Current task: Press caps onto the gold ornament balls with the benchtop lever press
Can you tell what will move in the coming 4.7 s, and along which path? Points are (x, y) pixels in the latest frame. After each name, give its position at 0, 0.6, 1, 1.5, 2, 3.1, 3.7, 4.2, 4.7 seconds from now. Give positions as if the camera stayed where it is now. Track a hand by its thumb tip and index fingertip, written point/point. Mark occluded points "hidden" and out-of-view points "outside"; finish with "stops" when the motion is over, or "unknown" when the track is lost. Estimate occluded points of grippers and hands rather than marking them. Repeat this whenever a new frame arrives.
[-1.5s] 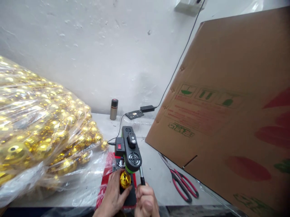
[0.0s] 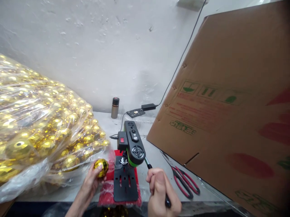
gold ornament ball: (101, 168) (123, 176) (124, 177) (126, 177) (127, 177) (127, 176) (127, 176) (129, 196) hidden
metal press lever with black grip: (151, 169) (151, 167) (151, 168) (149, 170) (148, 174) (147, 175) (144, 176) (146, 174) (149, 171)
left hand: (102, 163)/(103, 161) (125, 180)/(123, 168) (125, 181)/(124, 168) (129, 180)/(127, 172) (129, 181)/(127, 172) (129, 181)/(127, 172) (128, 181)/(127, 173) (124, 203)/(122, 180) (91, 156)/(92, 150)
right hand: (157, 172)/(150, 192) (156, 172)/(149, 190) (155, 174)/(148, 190) (156, 181)/(147, 197) (154, 191)/(142, 200) (155, 194)/(142, 200) (151, 199)/(138, 201) unknown

